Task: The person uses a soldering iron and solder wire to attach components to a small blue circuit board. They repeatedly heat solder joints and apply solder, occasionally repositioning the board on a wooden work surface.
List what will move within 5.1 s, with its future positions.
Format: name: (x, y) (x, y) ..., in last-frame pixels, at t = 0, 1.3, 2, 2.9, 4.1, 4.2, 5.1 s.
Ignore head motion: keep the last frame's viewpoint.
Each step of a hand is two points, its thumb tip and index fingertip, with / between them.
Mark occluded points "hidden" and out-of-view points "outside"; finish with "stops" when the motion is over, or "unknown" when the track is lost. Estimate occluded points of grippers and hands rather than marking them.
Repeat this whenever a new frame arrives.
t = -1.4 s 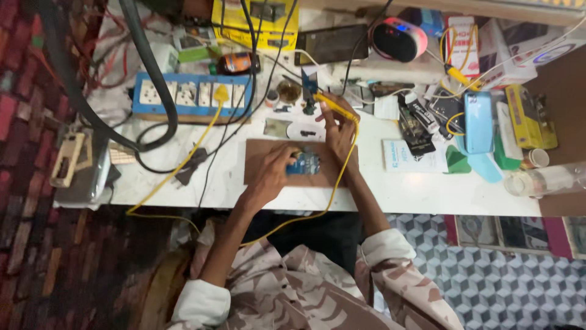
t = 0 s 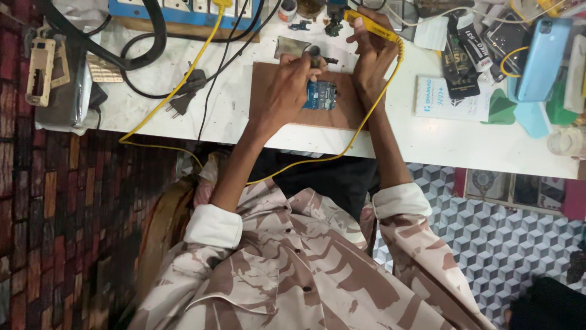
yellow soldering iron: (355, 17) (364, 14) (426, 102) (408, 105) (397, 93) (391, 91) (399, 72)
blue circuit board with screen: (317, 95) (317, 95) (320, 96) (318, 95) (311, 101) (312, 100) (305, 102)
small green and black screwdriver: (314, 57) (311, 77) (300, 55) (303, 69) (310, 73) (310, 71) (302, 68)
left hand: (306, 72)/(316, 56) (312, 89)/(318, 83) (303, 69)/(303, 66) (307, 81)/(305, 68) (309, 83)/(306, 68) (309, 83)/(307, 67) (301, 80)/(300, 67)
right hand: (360, 21)/(359, 13) (364, 18)/(365, 10) (450, 109)/(426, 103) (431, 105)/(415, 103) (410, 85)/(412, 83) (401, 90)/(414, 70) (408, 71)/(420, 63)

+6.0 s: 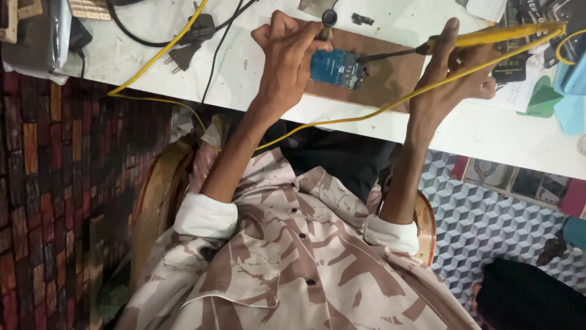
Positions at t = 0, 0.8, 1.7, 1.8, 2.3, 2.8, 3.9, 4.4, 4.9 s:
yellow soldering iron: (441, 43) (439, 57) (433, 50) (436, 49) (464, 70) (446, 58) (440, 66) (438, 77) (427, 88)
blue circuit board with screen: (334, 68) (332, 67) (329, 69) (330, 65) (335, 63) (345, 65) (334, 60) (324, 57) (327, 58)
small green and black screwdriver: (327, 27) (328, 30) (320, 16) (317, 12) (292, 38) (295, 60) (338, 76) (306, 52) (332, 23)
left hand: (315, 44)/(329, 23) (317, 43)/(329, 26) (324, 33)/(330, 25) (320, 36)/(328, 30) (296, 50)/(301, 37) (300, 64)/(309, 59) (335, 79)/(351, 76) (319, 56)/(326, 55) (338, 36)/(343, 33)
right hand: (453, 27)/(460, 36) (453, 35)/(446, 64) (452, 25)/(438, 63) (462, 25)/(444, 60) (498, 66)/(468, 75) (474, 54)/(441, 65) (474, 64)/(435, 76) (465, 73)/(438, 81) (456, 78)/(432, 88)

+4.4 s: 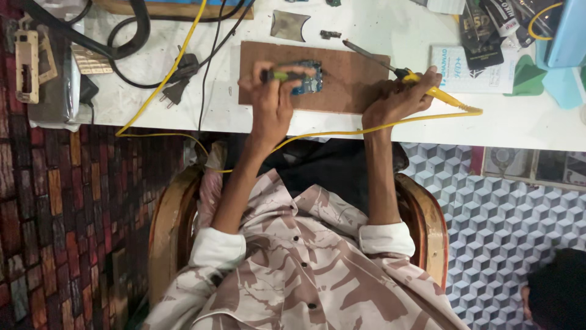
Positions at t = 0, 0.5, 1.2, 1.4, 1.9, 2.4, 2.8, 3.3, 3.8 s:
yellow soldering iron: (414, 79) (406, 90) (400, 85) (399, 84) (397, 89) (369, 126) (376, 123) (382, 113) (390, 111)
small green and black screwdriver: (279, 76) (298, 48) (296, 47) (297, 47) (300, 49) (300, 45) (299, 45) (298, 46) (304, 47)
left hand: (292, 78)/(298, 76) (305, 58)/(311, 54) (302, 56)/(305, 54) (303, 55)/(305, 56) (299, 59)/(309, 50) (300, 58)/(306, 50) (300, 58)/(307, 52) (299, 57)/(307, 49) (299, 61)/(308, 40)
right hand: (438, 71)/(415, 82) (432, 76)/(411, 89) (411, 75)/(410, 74) (413, 71)/(415, 70) (411, 73)/(395, 86) (377, 118)/(374, 130) (388, 116)/(380, 128) (392, 105)/(389, 127) (404, 102)/(395, 118)

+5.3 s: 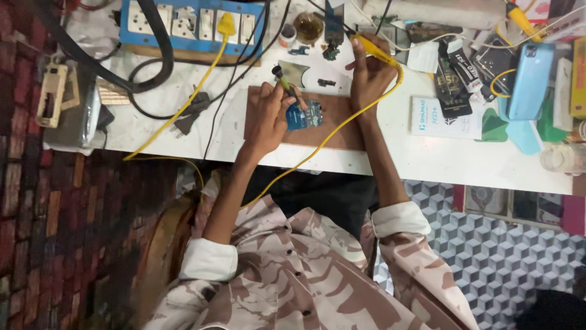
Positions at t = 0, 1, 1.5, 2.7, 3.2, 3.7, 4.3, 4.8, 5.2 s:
yellow soldering iron: (363, 42) (379, 57) (368, 58) (376, 63) (382, 68) (389, 71) (354, 51) (359, 53) (361, 48)
small green and black screwdriver: (286, 84) (300, 120) (295, 131) (278, 124) (275, 128) (253, 109) (261, 104) (272, 102) (271, 94)
left hand: (293, 99)/(296, 96) (296, 128)/(291, 114) (287, 138)/(292, 121) (273, 121)/(277, 107) (287, 132)/(261, 101) (251, 108)/(265, 116) (263, 103)/(275, 105) (278, 104)/(288, 99) (279, 91)/(286, 80)
right hand: (357, 44)/(362, 38) (365, 51)/(368, 58) (352, 56)/(359, 53) (350, 54)/(357, 57) (350, 58)/(361, 65) (354, 59)/(359, 73) (345, 55)/(356, 43) (349, 55)/(359, 44) (353, 55)/(362, 43)

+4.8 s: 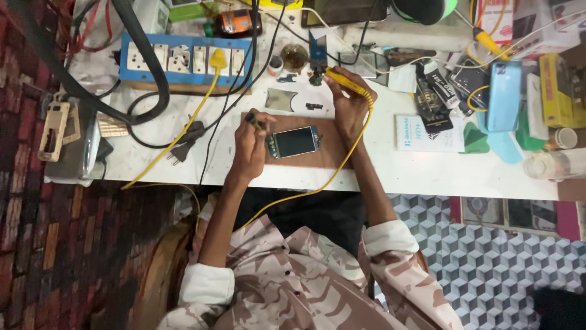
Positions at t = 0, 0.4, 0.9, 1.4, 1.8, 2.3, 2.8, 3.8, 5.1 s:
yellow soldering iron: (335, 76) (337, 72) (341, 74) (381, 94) (388, 133) (389, 133) (379, 132) (377, 134) (349, 143)
small green and black screwdriver: (258, 125) (257, 117) (250, 113) (251, 119) stops
left hand: (264, 126)/(273, 121) (264, 114)/(270, 104) (251, 108)/(263, 107) (245, 112)/(261, 111) (252, 113)/(266, 114) (251, 118)/(264, 120) (250, 119)/(264, 118) (255, 119)/(267, 120) (253, 120)/(266, 123)
right hand: (327, 79)/(334, 68) (330, 78)/(337, 67) (333, 77)/(339, 67) (389, 97)/(384, 94) (416, 131)/(394, 132) (411, 129)/(395, 131) (403, 124)/(385, 130) (401, 127)/(380, 132) (360, 132)/(354, 140)

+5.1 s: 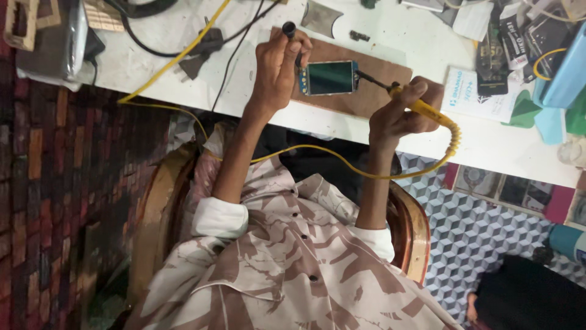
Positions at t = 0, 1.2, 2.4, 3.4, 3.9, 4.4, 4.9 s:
yellow soldering iron: (403, 95) (400, 88) (382, 93) (432, 90) (450, 98) (454, 101) (455, 103)
blue circuit board with screen: (329, 78) (329, 78) (329, 71) (334, 69) (371, 74) stops
small green and black screwdriver: (295, 46) (296, 49) (296, 51) (304, 61) (355, 79) (366, 57) (357, 62)
left hand: (297, 44)/(307, 50) (299, 42)/(307, 52) (299, 41)/(307, 52) (305, 60)/(308, 67) (354, 84)/(364, 85) (356, 81)/(388, 33) (351, 75)/(370, 49)
right hand: (424, 84)/(409, 92) (403, 81)/(401, 92) (384, 84)/(388, 99) (448, 94)/(433, 91) (468, 111)/(449, 106) (472, 117)/(454, 108) (472, 117)/(454, 108)

